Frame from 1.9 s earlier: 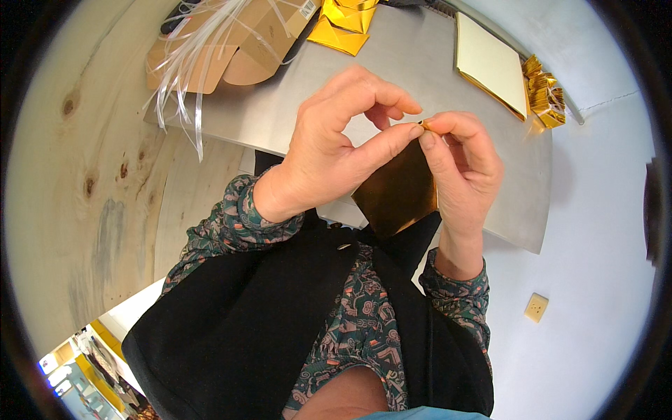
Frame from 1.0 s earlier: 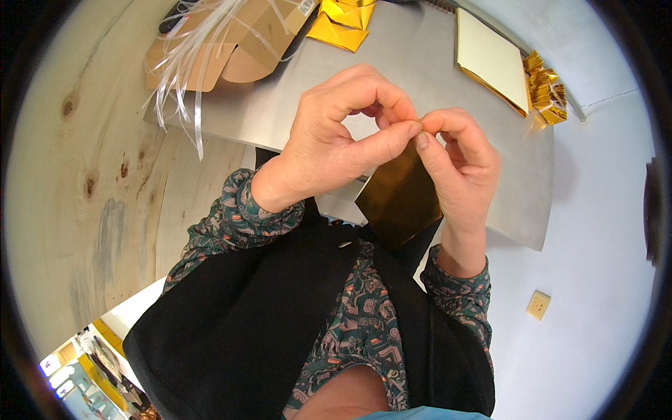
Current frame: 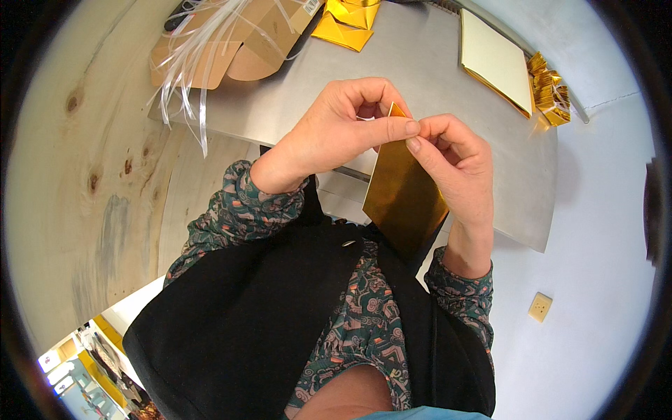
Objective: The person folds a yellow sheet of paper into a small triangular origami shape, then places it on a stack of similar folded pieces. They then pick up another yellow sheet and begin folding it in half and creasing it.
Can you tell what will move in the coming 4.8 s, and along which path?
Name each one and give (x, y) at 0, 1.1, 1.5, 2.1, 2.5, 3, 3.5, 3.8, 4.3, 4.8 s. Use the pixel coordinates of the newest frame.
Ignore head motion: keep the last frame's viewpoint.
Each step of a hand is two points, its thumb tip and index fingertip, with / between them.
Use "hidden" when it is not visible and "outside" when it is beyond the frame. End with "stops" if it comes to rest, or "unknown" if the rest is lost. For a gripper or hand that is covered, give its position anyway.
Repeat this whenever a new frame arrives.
gold foil paper sheet: (403, 189) (434, 127) (421, 149) (408, 127) (398, 131) (416, 145) (425, 159) (426, 159) (422, 161) (419, 155)
left hand: (411, 129)/(406, 127) (383, 78)/(388, 68) (394, 114)/(402, 100) (382, 98)/(380, 86) (387, 112)/(374, 107) (403, 134)/(409, 133) (414, 153)/(416, 152) (413, 153)/(417, 152) (410, 154)/(416, 147) (401, 152)/(406, 141)
right hand: (409, 141)/(411, 139) (466, 144)/(470, 128) (430, 127)/(430, 118) (436, 164)/(433, 144) (453, 148)/(448, 136) (455, 153)/(452, 142) (451, 151)/(451, 141) (451, 152)/(450, 138) (449, 142)/(449, 140) (427, 123)/(426, 119)

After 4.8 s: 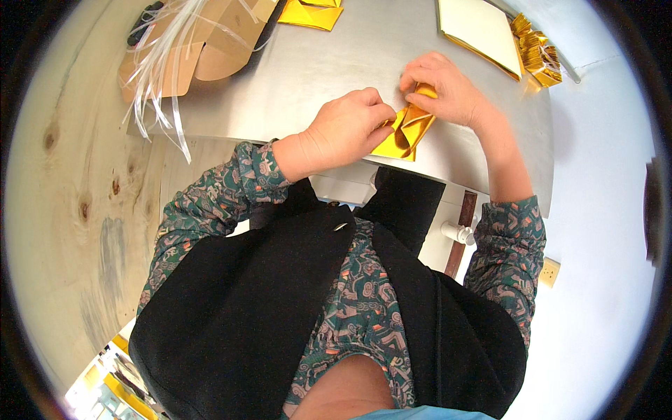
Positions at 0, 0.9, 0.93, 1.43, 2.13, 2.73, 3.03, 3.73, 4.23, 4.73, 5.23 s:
gold foil paper sheet: (406, 129) (415, 131) (415, 132) (413, 132) (418, 142) (419, 135) (419, 136) stops
left hand: (387, 128)/(391, 117) (393, 166)/(399, 145) (392, 166)/(399, 144) (391, 175)/(400, 143) (379, 168)/(403, 150) (394, 176)/(413, 150) (395, 176)/(414, 150) (397, 176)/(410, 152) (417, 120)/(426, 107) (415, 127)/(419, 111) (410, 127)/(427, 98)
right hand: (412, 95)/(410, 91) (421, 125)/(435, 102) (422, 126)/(435, 103) (425, 130)/(418, 103) (428, 135)/(433, 112) (428, 122)/(435, 99) (425, 122)/(434, 98) (424, 122)/(433, 99) (423, 122)/(433, 96) (422, 128)/(433, 95) (418, 141)/(439, 103)

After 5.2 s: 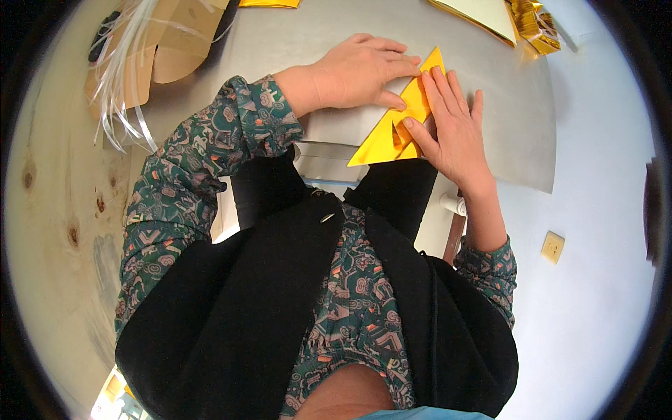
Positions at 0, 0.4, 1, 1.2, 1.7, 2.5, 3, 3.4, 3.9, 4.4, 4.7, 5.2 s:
gold foil paper sheet: (404, 115) (406, 101) (405, 98) (405, 99) (409, 96) (408, 98) (415, 104) (412, 108) (418, 110) stops
left hand: (397, 103)/(414, 70) (397, 99)/(423, 72) (396, 95)/(416, 66) (395, 96)/(412, 69) (398, 92)/(412, 67) (397, 107)/(407, 63) (400, 114)/(412, 70) (404, 101)/(413, 71) (406, 98)/(416, 73) (406, 102)/(418, 75) (397, 127)/(416, 75) (398, 136)/(422, 76)
right hand: (407, 118)/(428, 74) (405, 106)/(416, 58) (403, 105)/(418, 59) (409, 110)/(423, 69) (403, 160)/(409, 124) (412, 148)/(421, 124) (409, 153)/(419, 132) (411, 153)/(421, 134) (414, 156)/(422, 137) (420, 167)/(426, 143) (437, 138)/(418, 114) (431, 143)/(413, 112)

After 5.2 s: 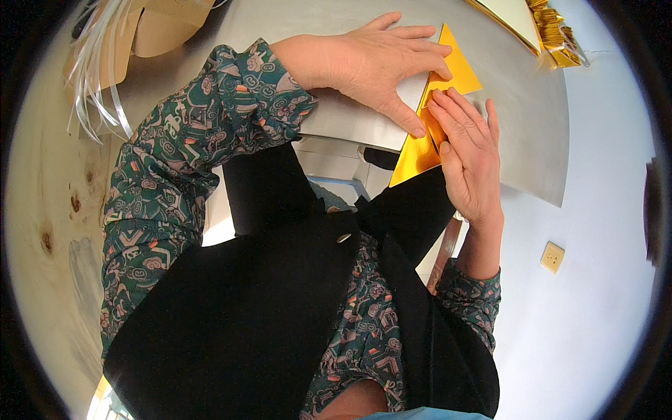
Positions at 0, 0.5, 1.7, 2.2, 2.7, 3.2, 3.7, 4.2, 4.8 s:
gold foil paper sheet: (435, 105) (434, 102) (431, 103) (431, 107) (431, 109) (433, 110) (439, 112) (445, 105) (449, 100)
right hand: (449, 141)/(431, 105) (436, 147)/(429, 105) (442, 130)/(435, 108) (454, 112)/(451, 84) (461, 104)/(458, 74) (428, 161)/(435, 141) (434, 163)/(438, 150) (437, 158)/(442, 150) (428, 142)/(440, 141)

